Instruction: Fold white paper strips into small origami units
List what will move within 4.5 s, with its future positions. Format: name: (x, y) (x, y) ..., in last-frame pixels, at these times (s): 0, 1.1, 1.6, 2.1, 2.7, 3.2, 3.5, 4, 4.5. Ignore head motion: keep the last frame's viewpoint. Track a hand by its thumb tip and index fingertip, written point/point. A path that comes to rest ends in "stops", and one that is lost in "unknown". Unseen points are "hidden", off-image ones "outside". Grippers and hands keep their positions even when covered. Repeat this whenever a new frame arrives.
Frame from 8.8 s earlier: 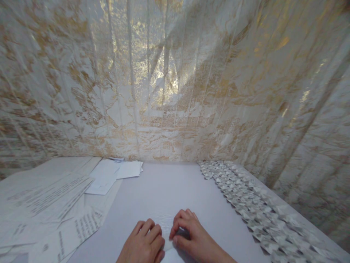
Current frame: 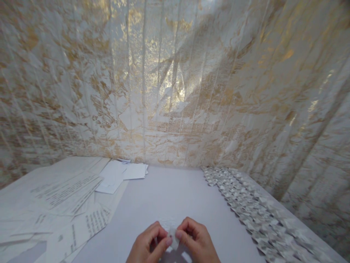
small folded white paper: (172, 237) (170, 231) (171, 230) (169, 235) (169, 241) (169, 239) (169, 240) (169, 243) (170, 239)
right hand: (175, 233)/(176, 240) (175, 229)/(170, 231) (177, 235)/(173, 231) (173, 239)/(168, 234) (174, 244)/(168, 240) (173, 240)/(169, 241) (174, 243)/(170, 238) (173, 239)/(172, 244) (174, 238)/(173, 236)

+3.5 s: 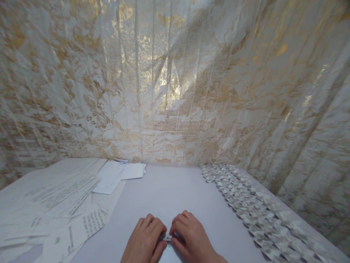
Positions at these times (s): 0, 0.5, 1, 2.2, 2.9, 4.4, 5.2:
left hand: (162, 241)/(165, 241) (159, 240)/(164, 244) (162, 236)/(162, 241) (161, 237)/(162, 242) (159, 234)/(161, 239) (160, 245)/(165, 248) (160, 249)/(164, 248)
right hand: (173, 240)/(169, 235) (172, 237)/(171, 241) (172, 235)/(171, 234) (177, 239)/(171, 238) (175, 234)/(172, 237) (177, 243)/(170, 243) (172, 241)/(173, 242)

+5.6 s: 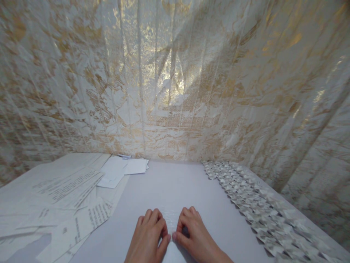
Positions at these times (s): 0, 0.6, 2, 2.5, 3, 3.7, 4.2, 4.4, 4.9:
small folded white paper: (171, 237) (174, 236) (170, 227) (171, 232) (172, 233) (170, 233) (170, 234) (171, 232) (172, 231)
left hand: (165, 237)/(167, 239) (166, 236)/(171, 236) (174, 228)/(171, 224) (175, 233)/(169, 232) (162, 237)/(169, 237) (165, 230)/(166, 234) (162, 233)/(172, 225) (165, 230)/(170, 228) (167, 234)/(169, 233)
right hand: (176, 237)/(177, 237) (183, 240)/(173, 235) (174, 231)/(174, 230) (169, 229)/(175, 231) (181, 237)/(173, 235) (175, 230)/(174, 232) (181, 234)/(174, 226) (174, 237)/(173, 227) (181, 230)/(174, 232)

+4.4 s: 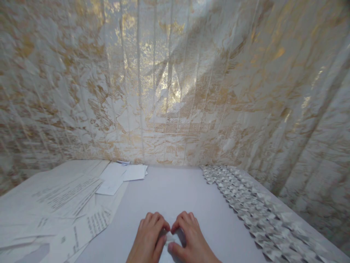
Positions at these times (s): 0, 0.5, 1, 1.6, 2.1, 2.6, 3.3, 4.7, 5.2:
small folded white paper: (170, 239) (171, 238) (173, 240) (172, 235) (172, 231) (173, 235) (171, 238) (172, 223) (171, 232)
left hand: (164, 237)/(169, 235) (166, 241)/(168, 240) (167, 241)/(170, 244) (165, 235)/(169, 233) (164, 235)/(170, 227) (166, 239)/(169, 240) (168, 238)/(169, 244) (165, 219)/(165, 227) (173, 232)/(171, 240)
right hand: (173, 244)/(172, 234) (180, 237)/(173, 239) (180, 241)/(174, 243) (177, 236)/(175, 234) (177, 235)/(174, 228) (176, 242)/(173, 232) (175, 243)/(175, 242) (176, 225)/(178, 228) (172, 234)/(174, 242)

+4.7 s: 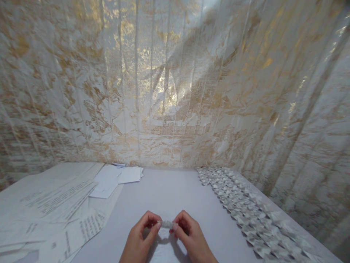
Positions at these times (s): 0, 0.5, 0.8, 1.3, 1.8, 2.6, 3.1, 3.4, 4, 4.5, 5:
small folded white paper: (167, 224) (166, 233) (167, 231) (167, 228) (167, 230) (166, 230) (166, 231) (165, 232) (166, 232) stops
left hand: (160, 221)/(160, 228) (168, 233)/(165, 242) (165, 226)/(164, 242) (163, 230)/(167, 225) (160, 228)/(166, 226) (161, 228)/(165, 220) (161, 231)/(164, 221) (160, 233)/(164, 226) (161, 236)/(165, 230) stops
right hand: (171, 226)/(173, 229) (167, 235)/(169, 243) (166, 230)/(168, 243) (173, 227)/(170, 224) (171, 236)/(169, 231) (174, 228)/(163, 226) (171, 234)/(162, 226) (173, 237)/(164, 218) (174, 237)/(166, 215) (171, 234)/(166, 232) (173, 238)/(168, 233)

